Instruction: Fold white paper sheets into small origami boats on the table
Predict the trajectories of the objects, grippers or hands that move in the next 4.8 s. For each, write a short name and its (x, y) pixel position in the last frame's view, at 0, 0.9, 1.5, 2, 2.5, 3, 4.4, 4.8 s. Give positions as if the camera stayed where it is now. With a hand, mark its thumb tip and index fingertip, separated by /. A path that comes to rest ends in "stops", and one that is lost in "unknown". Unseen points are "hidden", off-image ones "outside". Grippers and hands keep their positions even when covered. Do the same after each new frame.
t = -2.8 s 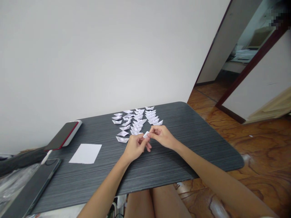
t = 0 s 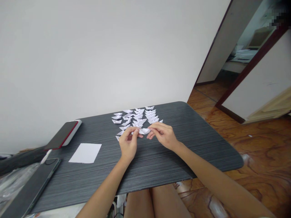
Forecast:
white origami paper boat: (144, 131) (145, 131) (146, 134) (147, 134) (146, 134) (145, 128) (116, 126) (116, 126)
left hand: (139, 130)/(140, 131) (145, 135)/(148, 134) (146, 135)/(147, 133) (145, 134)/(146, 139) (144, 133)/(143, 139) (140, 131)/(141, 130) (82, 165)/(86, 154) (80, 163)/(86, 158)
right hand: (152, 131)/(147, 130) (149, 135)/(147, 133) (147, 135)/(148, 135) (149, 132)/(149, 135) (150, 130)/(149, 134) (152, 127)/(151, 130) (119, 125)/(120, 125) (123, 125)/(124, 125)

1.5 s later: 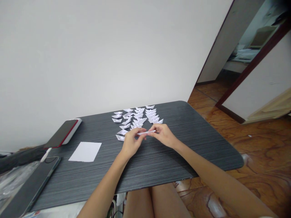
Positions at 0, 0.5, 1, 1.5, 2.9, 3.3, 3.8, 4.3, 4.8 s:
white origami paper boat: (146, 133) (147, 133) (146, 133) (146, 127) (117, 125) stops
white paper sheet: (85, 151) (85, 151) (85, 151) (85, 151) (85, 151) (87, 154) (114, 128) (142, 122) (146, 125)
left hand: (147, 134)/(147, 132) (145, 133)/(146, 138) (144, 132)/(144, 138) (140, 130)/(141, 129) (82, 163)/(86, 153) (80, 162)/(86, 157) (103, 131)/(105, 131) (140, 119)/(141, 117) (146, 129)/(150, 125)
right hand: (147, 134)/(148, 134) (150, 131)/(150, 134) (151, 129)/(150, 133) (153, 126)/(151, 129) (120, 124)/(120, 123) (123, 124)/(124, 123) (119, 129)/(117, 117) (149, 119)/(140, 117) (148, 123)/(145, 121)

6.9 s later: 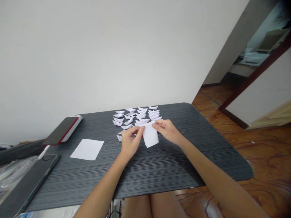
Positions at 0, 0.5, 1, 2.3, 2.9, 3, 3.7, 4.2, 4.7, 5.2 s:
white paper sheet: (150, 134) (149, 137) (147, 136) (146, 133) (144, 132) (147, 134) (144, 126) (145, 133) (147, 132) (151, 134)
left hand: (144, 128)/(145, 133) (144, 129)/(145, 133) (142, 128)/(144, 130) (139, 126)/(141, 133) (137, 126)/(138, 130) (140, 128)/(141, 127) (143, 127)/(144, 131) (140, 130)/(143, 129) (151, 137)/(149, 131) (149, 133)/(150, 131)
right hand: (151, 125)/(151, 129) (151, 128)/(152, 126) (151, 128)/(153, 125) (148, 132)/(150, 135) (149, 128)/(146, 131) (148, 130)/(149, 135) (149, 126)/(148, 132) (153, 129)/(148, 129) (152, 128)/(148, 126) (151, 128)/(151, 127)

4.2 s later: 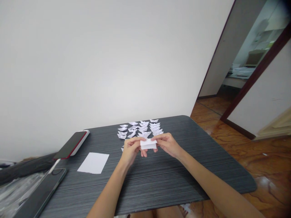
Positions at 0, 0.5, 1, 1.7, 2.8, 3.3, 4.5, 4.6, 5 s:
left hand: (144, 142)/(146, 140) (154, 148)/(151, 143) (152, 144)/(152, 143) (151, 144)/(153, 141) (147, 141)/(147, 145) (144, 140)/(145, 143) (147, 142)/(150, 140) (147, 143)/(150, 139) (148, 146)/(150, 138)
right hand: (155, 141)/(151, 141) (154, 139)/(150, 138) (153, 140)/(153, 139) (152, 141)/(152, 139) (151, 148)/(153, 148) (151, 143)/(150, 147) (154, 138)/(159, 145) (154, 137)/(158, 143) (154, 136)/(159, 144)

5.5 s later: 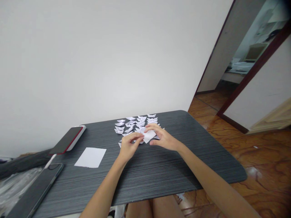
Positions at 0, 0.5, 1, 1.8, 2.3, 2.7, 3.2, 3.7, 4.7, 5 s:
left hand: (143, 138)/(144, 137) (144, 138)/(144, 136) (146, 138)/(147, 138) (147, 140)/(148, 143) (148, 141)/(149, 147) (141, 137)/(145, 128) (144, 138)/(146, 140) (144, 136)/(146, 138) (147, 141)/(149, 144) (147, 140)/(149, 142)
right hand: (148, 142)/(145, 133) (149, 134)/(151, 136) (148, 134)/(151, 136) (148, 138)/(146, 131) (147, 142)/(143, 128) (150, 136)/(150, 130) (148, 138)/(145, 134) (149, 137)/(145, 137) (152, 141)/(145, 137) (150, 138)/(147, 137)

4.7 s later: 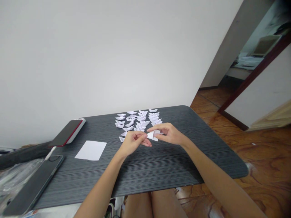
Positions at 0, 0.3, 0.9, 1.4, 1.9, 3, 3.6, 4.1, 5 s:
left hand: (149, 136)/(150, 139) (148, 135)/(150, 137) (149, 133)/(150, 134) (147, 134)/(149, 136) (148, 135)/(150, 136) (149, 136)/(150, 136) (149, 137)/(151, 138) (150, 136)/(151, 136) (149, 134)/(150, 132)
right hand: (154, 136)/(147, 132) (151, 132)/(149, 132) (152, 129)/(149, 130) (152, 131)/(149, 128) (153, 132)/(150, 132) (154, 132)/(153, 133) (152, 132)/(151, 132) (152, 127)/(149, 132) (150, 133)/(150, 134)

